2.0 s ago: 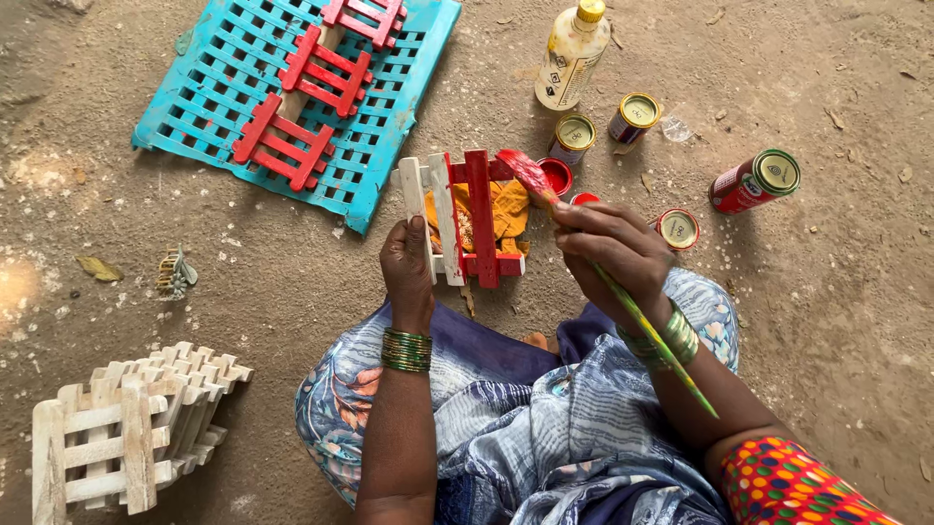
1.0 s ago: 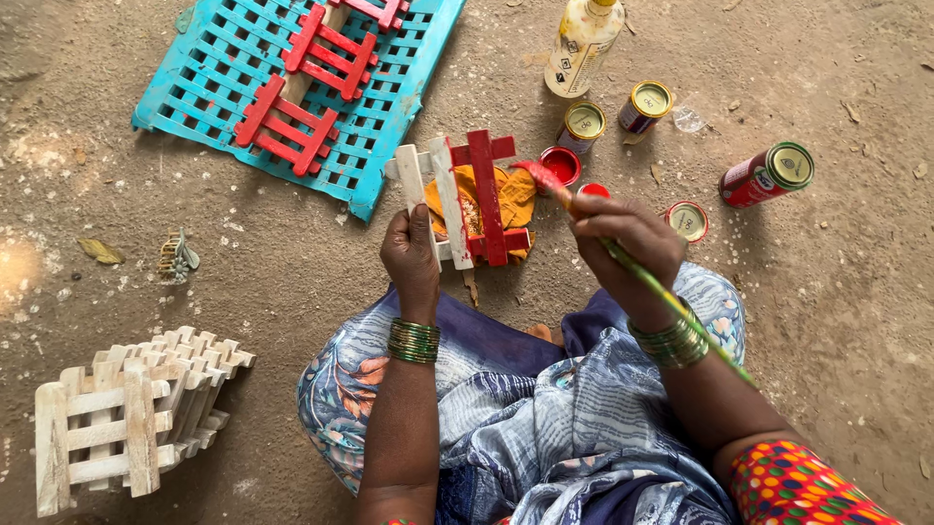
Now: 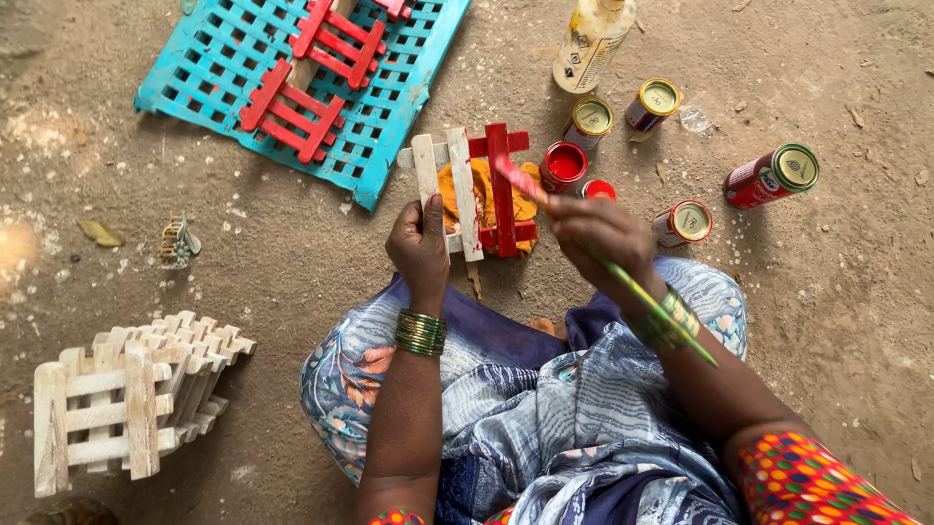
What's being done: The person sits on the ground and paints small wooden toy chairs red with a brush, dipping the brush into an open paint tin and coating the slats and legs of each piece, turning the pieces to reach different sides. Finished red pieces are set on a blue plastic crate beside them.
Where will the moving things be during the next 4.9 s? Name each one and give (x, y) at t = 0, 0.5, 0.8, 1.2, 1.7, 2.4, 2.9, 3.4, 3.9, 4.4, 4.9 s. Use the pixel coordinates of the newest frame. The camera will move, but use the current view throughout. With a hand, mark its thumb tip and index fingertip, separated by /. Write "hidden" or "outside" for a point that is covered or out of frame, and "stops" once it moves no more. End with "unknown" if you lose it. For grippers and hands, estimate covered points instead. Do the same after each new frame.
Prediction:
small slatted wooden toy chair panel, partly red: (467, 193) (461, 193) (452, 191) (406, 184) (408, 182) (407, 185) (471, 192) (453, 181) (464, 192) (460, 187) (452, 188)
long green-handled paintbrush: (606, 262) (614, 249) (590, 277) (679, 200) (590, 159) (605, 132) (604, 135) (697, 137) (606, 175) (637, 278) (594, 275)
left hand: (437, 199)/(440, 208) (429, 198)/(435, 209) (423, 196)/(426, 208) (375, 207)/(386, 205) (371, 202)/(377, 192) (392, 202)/(393, 198) (448, 199)/(450, 203) (421, 195)/(431, 213) (437, 198)/(442, 209) (434, 194)/(440, 208) (422, 197)/(432, 209)
right hand: (553, 227)/(558, 231) (553, 212)/(557, 212) (535, 251)/(540, 252) (636, 188)/(643, 183) (568, 165)/(580, 160) (585, 148)/(591, 137) (585, 152)/(590, 135) (670, 123)/(675, 123) (549, 159)/(559, 151) (574, 255)/(583, 255) (537, 247)/(541, 251)

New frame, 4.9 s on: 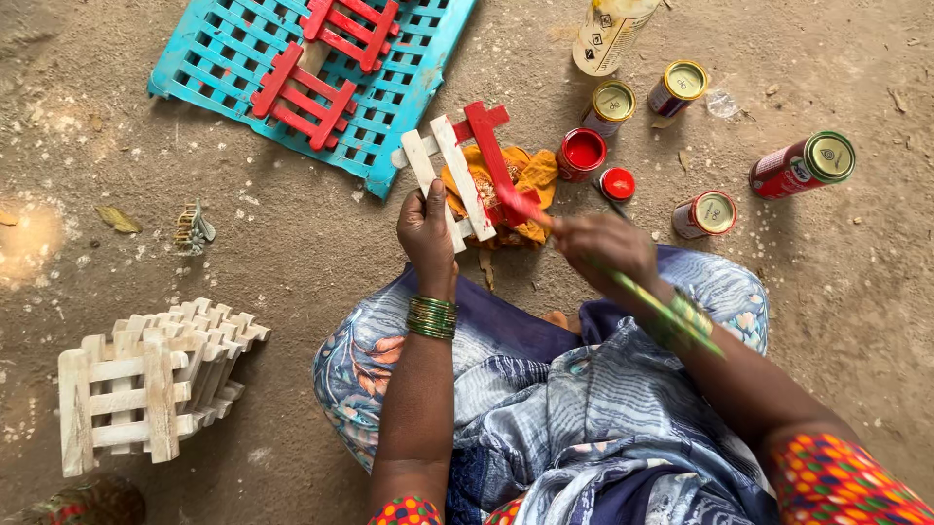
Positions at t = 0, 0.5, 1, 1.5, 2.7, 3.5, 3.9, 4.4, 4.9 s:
small slatted wooden toy chair panel, partly red: (466, 176) (433, 182) (402, 124) (471, 189) (469, 193) (481, 198) (480, 198) (461, 199) (442, 196)
long green-handled paintbrush: (610, 270) (740, 214) (731, 217) (691, 208) (626, 303) (604, 233) (582, 277) (600, 208) (625, 132)
left hand: (435, 186)/(444, 199) (407, 190)/(420, 202) (396, 148)/(400, 150) (434, 201)/(442, 201) (444, 204)/(448, 205) (450, 211)/(459, 215) (448, 210)/(458, 210) (427, 212)/(442, 215) (405, 208)/(421, 218)
right hand: (552, 240)/(556, 244) (702, 199)/(719, 189) (710, 201)/(717, 196) (641, 193)/(655, 185) (574, 279)/(577, 278) (556, 210)/(561, 200) (539, 262)/(539, 257) (550, 208)/(553, 197) (591, 147)/(606, 141)

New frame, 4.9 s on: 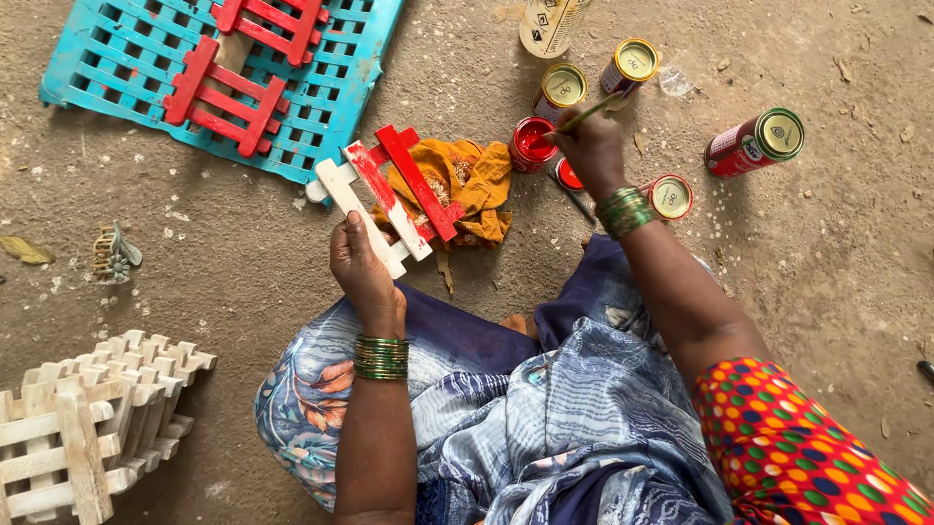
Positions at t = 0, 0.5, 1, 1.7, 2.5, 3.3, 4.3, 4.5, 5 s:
small slatted wooden toy chair panel, partly red: (390, 200) (395, 199) (403, 192) (423, 190) (434, 194) (417, 191) stops
long green-handled paintbrush: (578, 118) (562, 121) (598, 80) (628, 131) (561, 226) (532, 262) (541, 316) (553, 309) (532, 300)
left hand: (350, 217)/(370, 225) (356, 217)/(375, 225) (376, 211)/(382, 215) (384, 207)/(400, 215) (398, 213)/(409, 212) (379, 211)/(397, 221) (371, 206)/(391, 205) stops
right hand: (545, 135)/(559, 128) (532, 130)/(549, 130) (563, 106)/(577, 86) (579, 133)/(598, 121) (493, 203)/(505, 200) (478, 248)/(483, 248) (493, 297)/(496, 296) (493, 297)/(496, 291) (478, 275)/(483, 275)

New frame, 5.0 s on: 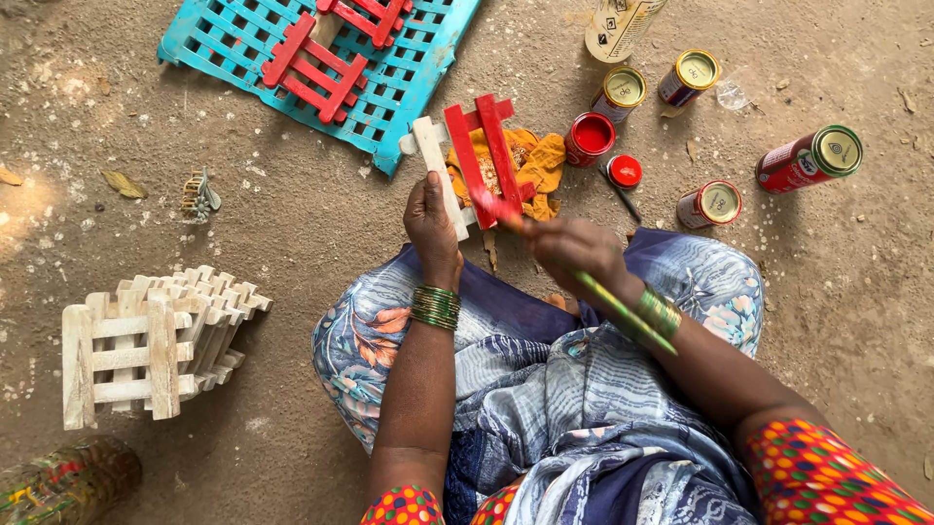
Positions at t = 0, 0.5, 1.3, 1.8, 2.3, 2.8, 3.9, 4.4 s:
small slatted wooden toy chair panel, partly red: (470, 165) (462, 164) (473, 166) (474, 166) (472, 167) (467, 174) (479, 188) (478, 189)
long green-handled paintbrush: (576, 274) (593, 279) (622, 240) (665, 222) (727, 202) (663, 227) (703, 196) (682, 203)
right hand: (528, 246)/(533, 246) (534, 263)/(544, 255) (553, 225)/(569, 215) (582, 207)/(595, 200) (656, 182)/(678, 168) (596, 193)/(612, 184) (619, 164)/(639, 156) (610, 182)/(627, 173)

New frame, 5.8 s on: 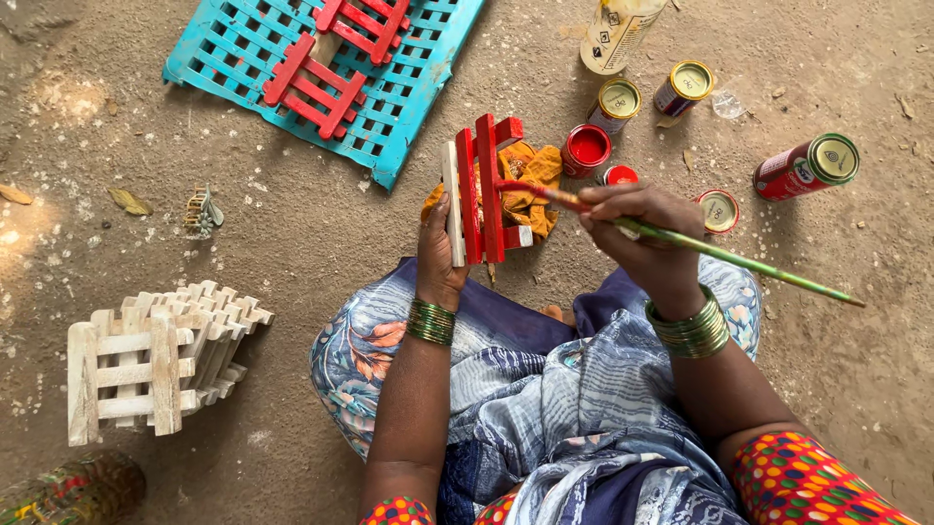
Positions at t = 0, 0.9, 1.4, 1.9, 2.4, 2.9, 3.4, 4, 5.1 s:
small slatted wooden toy chair panel, partly red: (479, 193) (479, 187) (483, 184) (481, 179) (483, 166) (472, 166) (492, 174) (507, 176) (477, 171)
long green-handled paintbrush: (674, 239) (654, 205) (652, 236) (647, 211) (669, 157) (608, 151) (568, 175) (629, 172) (621, 216)
left hand: (442, 199)/(451, 186) (437, 201)/(448, 191) (437, 201)/(448, 191) (440, 198)/(451, 188) (455, 201)/(464, 191) (478, 219)/(471, 195) (502, 228)/(487, 206) (499, 229)/(487, 203) (475, 217)/(476, 214)
right hand: (584, 217)/(600, 210) (587, 170)/(603, 165) (573, 204)/(591, 197) (578, 186)/(598, 174) (673, 148)/(668, 143) (617, 134)/(590, 134) (569, 157)/(547, 155) (609, 132)/(587, 132) (570, 191)/(575, 184)

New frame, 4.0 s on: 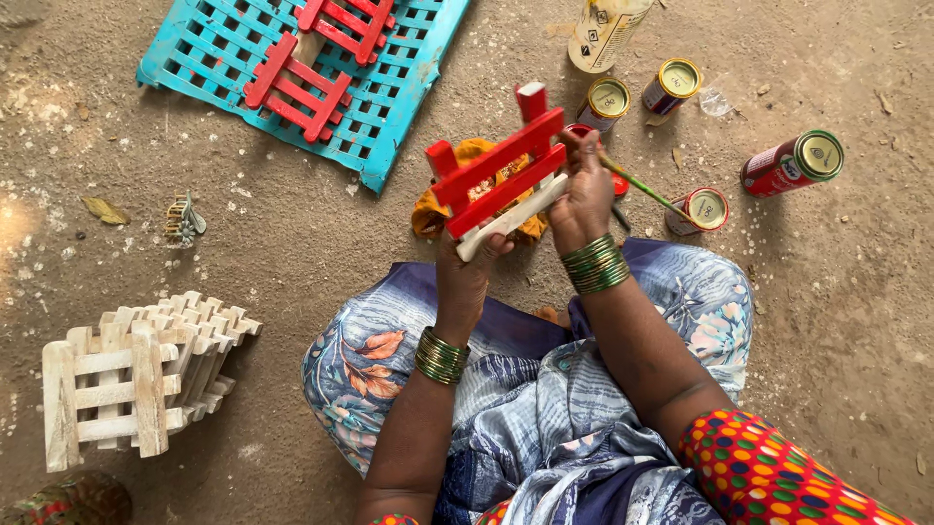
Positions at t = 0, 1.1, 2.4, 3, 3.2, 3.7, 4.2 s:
small slatted wooden toy chair panel, partly red: (499, 178) (468, 173) (438, 167) (440, 167) (446, 172) (441, 170) (428, 157)
long green-handled paintbrush: (620, 172) (616, 218) (672, 144) (621, 133) (620, 127) (697, 122) (616, 216)
left hand: (493, 233)/(479, 206) (467, 220)/(468, 217) (442, 219)/(437, 216) (377, 227)/(428, 217) (394, 214)/(430, 216) (396, 216)/(424, 222) (393, 206)/(435, 198)
right hand: (600, 132)/(577, 132) (564, 193)/(569, 187) (623, 137)/(633, 134) (592, 138)/(604, 134) (597, 137)/(605, 133) (658, 120)/(668, 110) (546, 204)/(560, 190)

